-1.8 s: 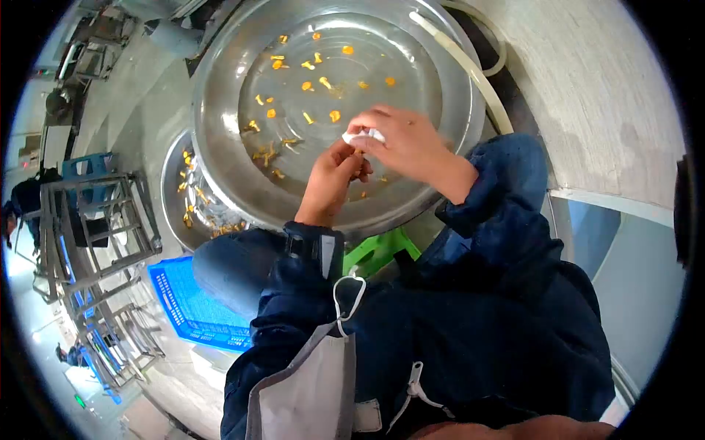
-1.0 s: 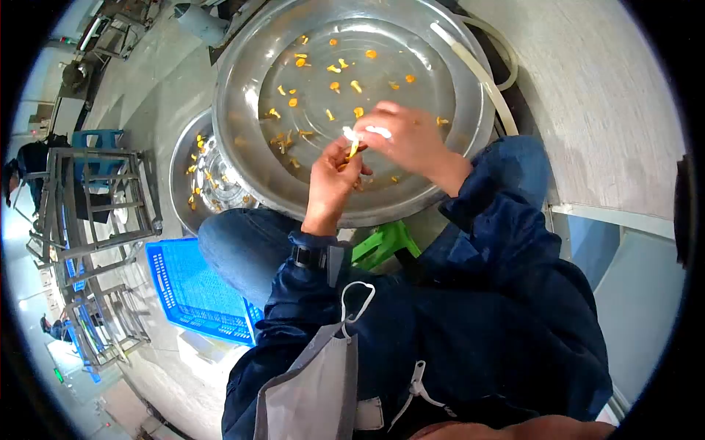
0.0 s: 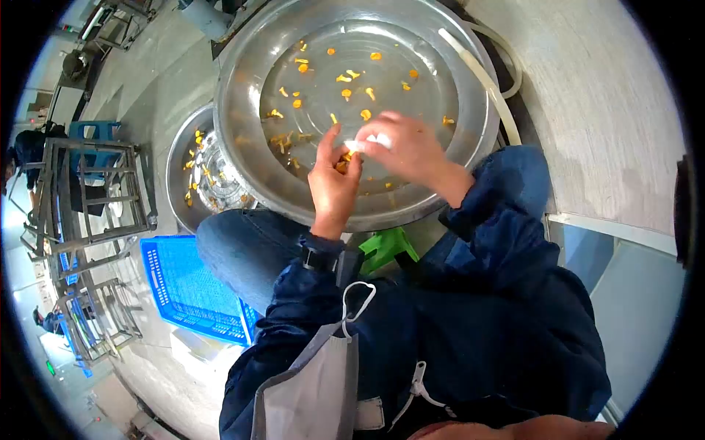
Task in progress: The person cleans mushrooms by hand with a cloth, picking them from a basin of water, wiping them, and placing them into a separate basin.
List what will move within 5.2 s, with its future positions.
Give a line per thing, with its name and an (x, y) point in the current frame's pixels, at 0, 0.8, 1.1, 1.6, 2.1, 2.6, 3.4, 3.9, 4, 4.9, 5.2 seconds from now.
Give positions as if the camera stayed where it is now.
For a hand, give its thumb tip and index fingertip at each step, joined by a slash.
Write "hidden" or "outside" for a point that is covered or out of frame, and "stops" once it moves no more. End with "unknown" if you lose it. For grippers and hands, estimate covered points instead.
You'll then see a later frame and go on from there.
small white cloth: (368, 143) (376, 122) (372, 129) (378, 127) (361, 142) (359, 143) (351, 148) (345, 144) (358, 140) (355, 134) (377, 119)
bunch of small yellow mushrooms: (344, 163) (344, 163) (348, 166) (347, 160) (363, 176) (365, 176) (352, 144) (350, 142) stops
left hand: (356, 155)/(337, 127) (339, 142)/(351, 140) (344, 147)/(361, 146) (344, 146)/(356, 129) (360, 153)/(367, 141) (359, 152)/(366, 143) (361, 155)/(361, 132) (360, 156)/(360, 130) (359, 154)/(358, 130) (362, 155)/(363, 131) (358, 151)/(359, 128)
right hand: (368, 138)/(369, 134) (367, 123)/(372, 119) (363, 130)/(370, 127) (369, 129)/(373, 128) (357, 143)/(363, 137) (361, 146)/(359, 142) (363, 146)/(357, 142) (363, 144)/(356, 142) (369, 138)/(365, 136) (365, 137)/(359, 134) (377, 123)/(371, 117)

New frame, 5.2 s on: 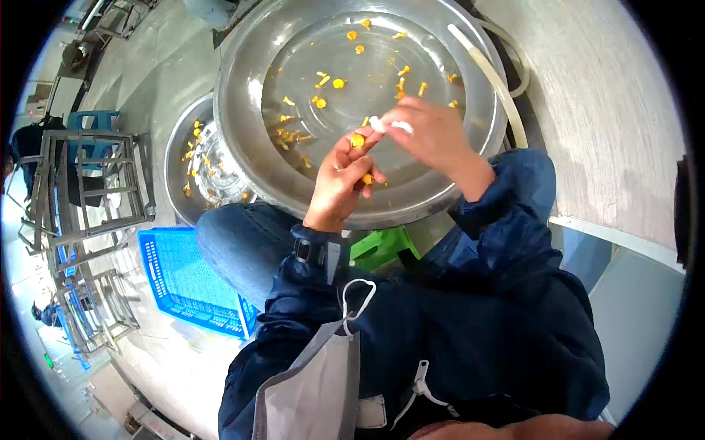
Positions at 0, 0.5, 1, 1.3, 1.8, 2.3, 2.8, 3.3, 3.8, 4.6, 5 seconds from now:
small white cloth: (390, 125) (437, 91) (433, 98) (400, 133) (379, 152) (382, 144) (379, 150) (370, 158) (385, 140) (381, 141) (371, 158)
bunch of small yellow mushrooms: (358, 143) (379, 125) (392, 114) (370, 134) (354, 180) (364, 168) (354, 167) (359, 175) (356, 163) (362, 158) (346, 157)
left hand: (369, 156)/(370, 132) (345, 149)/(343, 150) (401, 113)/(406, 121) (376, 132)/(381, 136) (349, 165)/(355, 159) (355, 159)/(365, 156) (347, 158)/(354, 153) (349, 156)/(356, 151) (350, 154)/(358, 146) (371, 162)/(371, 160) (369, 161)/(370, 160)
right hand: (389, 129)/(384, 122) (427, 93)/(429, 85) (428, 100)/(425, 91) (396, 133)/(398, 124) (375, 149)/(375, 141) (372, 155)/(373, 146) (369, 153)/(369, 147) (366, 161)/(367, 155) (374, 146)/(376, 140) (373, 152)/(375, 146) (372, 152)/(376, 148)

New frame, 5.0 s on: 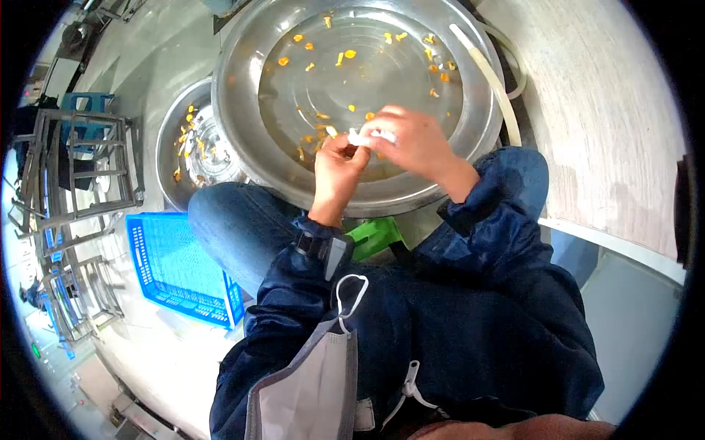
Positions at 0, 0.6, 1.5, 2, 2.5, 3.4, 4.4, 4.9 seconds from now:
small white cloth: (370, 137) (377, 132) (399, 109) (413, 104) (427, 94) (417, 101) (415, 107) (384, 124)
bunch of small yellow mushrooms: (343, 137) (369, 155) (370, 152) (353, 121) (365, 133) (190, 145) hidden hidden
left hand: (367, 142)/(367, 142) (362, 143)/(378, 139) (367, 145)/(382, 140) (351, 115)/(357, 114) (358, 141)/(359, 141) (185, 148)/(186, 149) (350, 121)/(354, 119) (340, 132)/(352, 120)
right hand: (371, 130)/(375, 127) (373, 124)/(375, 120) (385, 118)/(389, 115) (406, 102)/(409, 97) (419, 94)/(421, 89) (410, 98)/(411, 95) (409, 108)/(411, 100) (387, 112)/(379, 105)

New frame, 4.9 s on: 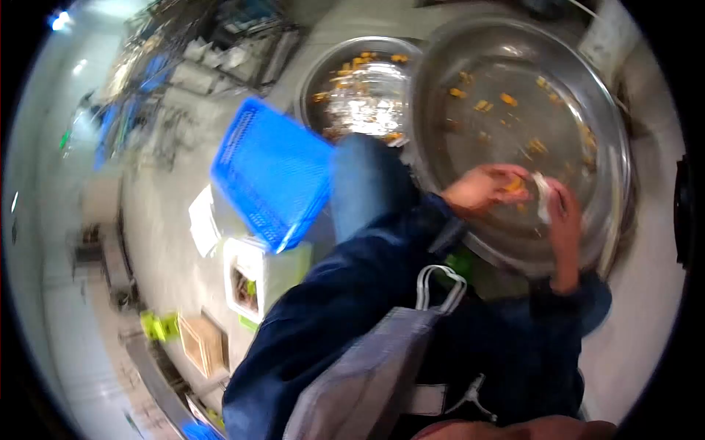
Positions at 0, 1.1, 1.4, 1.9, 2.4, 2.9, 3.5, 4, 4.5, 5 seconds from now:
small white cloth: (543, 198) (528, 202) (531, 202) (528, 205) (525, 204) (528, 206) (559, 200) (585, 199) (565, 195) (560, 190)
bunch of small yellow mushrooms: (514, 185) (512, 186) (522, 182) (521, 180) (521, 177) (518, 179) (510, 175) (521, 176) (535, 177) (538, 189)
left hand: (513, 179)/(524, 176) (512, 199)/(518, 167) (515, 194)/(523, 162) (513, 193)/(521, 157) (509, 197)/(520, 161) (514, 199)/(520, 158) (512, 179)/(517, 170) (497, 179)/(494, 178) (529, 177)/(537, 170) (535, 187)/(541, 181)
right hand: (552, 192)/(549, 182) (526, 205)/(524, 192) (526, 201)/(525, 191) (525, 199)/(522, 189) (526, 198)/(523, 186) (527, 207)/(525, 196) (550, 201)/(554, 189) (576, 198)/(579, 189) (561, 196)/(566, 185) (557, 189)/(559, 183)

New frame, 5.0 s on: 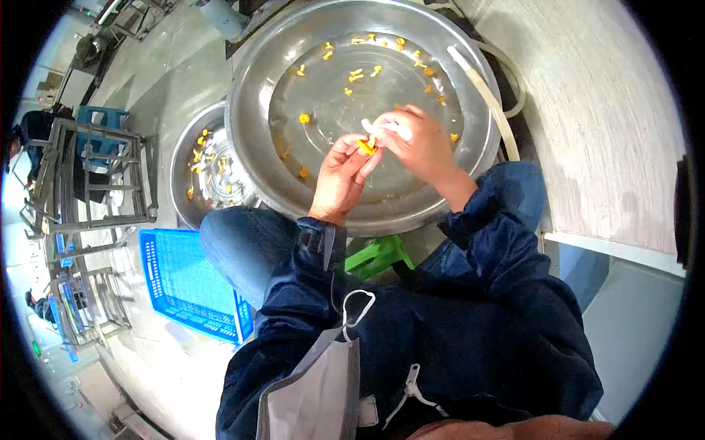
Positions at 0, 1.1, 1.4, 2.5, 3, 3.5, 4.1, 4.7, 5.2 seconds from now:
small white cloth: (384, 131) (375, 142) (378, 143) (372, 151) (407, 126) (395, 129) (369, 169) stops
bunch of small yellow mushrooms: (367, 146) (366, 154) (366, 155) (362, 157) (310, 140) (357, 138) (357, 181) (359, 178) (352, 170)
left hand: (362, 148)/(365, 138) (360, 147)/(368, 140) (361, 150)/(368, 142) (349, 145)/(367, 146) (303, 127)/(309, 130) (358, 138)/(361, 139) (360, 183)/(364, 162) (352, 185)/(357, 161) (355, 174)/(355, 156)
right hand: (378, 133)/(379, 125) (376, 135)/(376, 133) (375, 135)/(375, 133) (369, 141)/(369, 137) (405, 114)/(406, 112) (391, 120)/(396, 117) (373, 160)/(371, 151) (370, 154)/(372, 148) (364, 157)/(366, 155)

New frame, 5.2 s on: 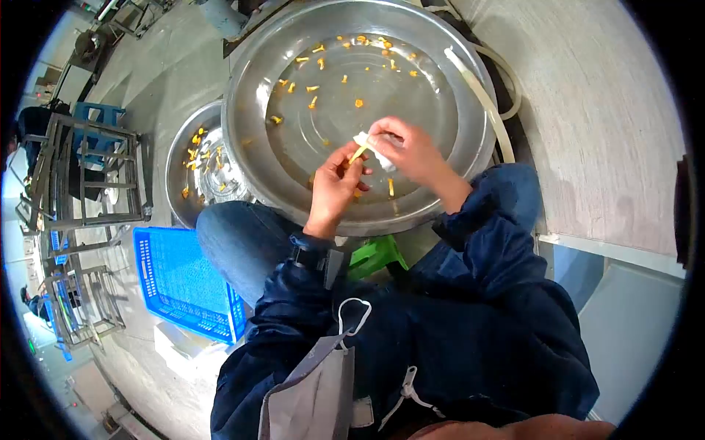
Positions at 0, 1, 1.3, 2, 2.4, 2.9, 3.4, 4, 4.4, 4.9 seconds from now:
small white cloth: (376, 150) (381, 145) (384, 145) (384, 139) (389, 135) (387, 141) (365, 135) (431, 98) (469, 75) (478, 68)
bunch of small yellow mushrooms: (358, 156) (362, 151) (368, 146) (356, 151) (364, 146) (361, 138) (360, 138) (335, 130) (371, 109) (403, 92)
left hand: (361, 160)/(360, 142) (366, 152)/(350, 112) (364, 154)/(354, 114) (365, 150)/(359, 136) (377, 144)/(372, 133) (376, 139)/(354, 113) (361, 146)/(346, 115) (341, 131)/(336, 122) (373, 147)/(372, 156) (401, 82)/(405, 84)
right hand: (371, 140)/(373, 139) (380, 132)/(382, 129) (381, 141)/(384, 137) (381, 130)/(383, 124) (388, 124)/(389, 118) (383, 128)/(383, 121) (382, 136)/(373, 128) (427, 101)/(421, 93) (462, 74)/(459, 62) (471, 70)/(469, 55)

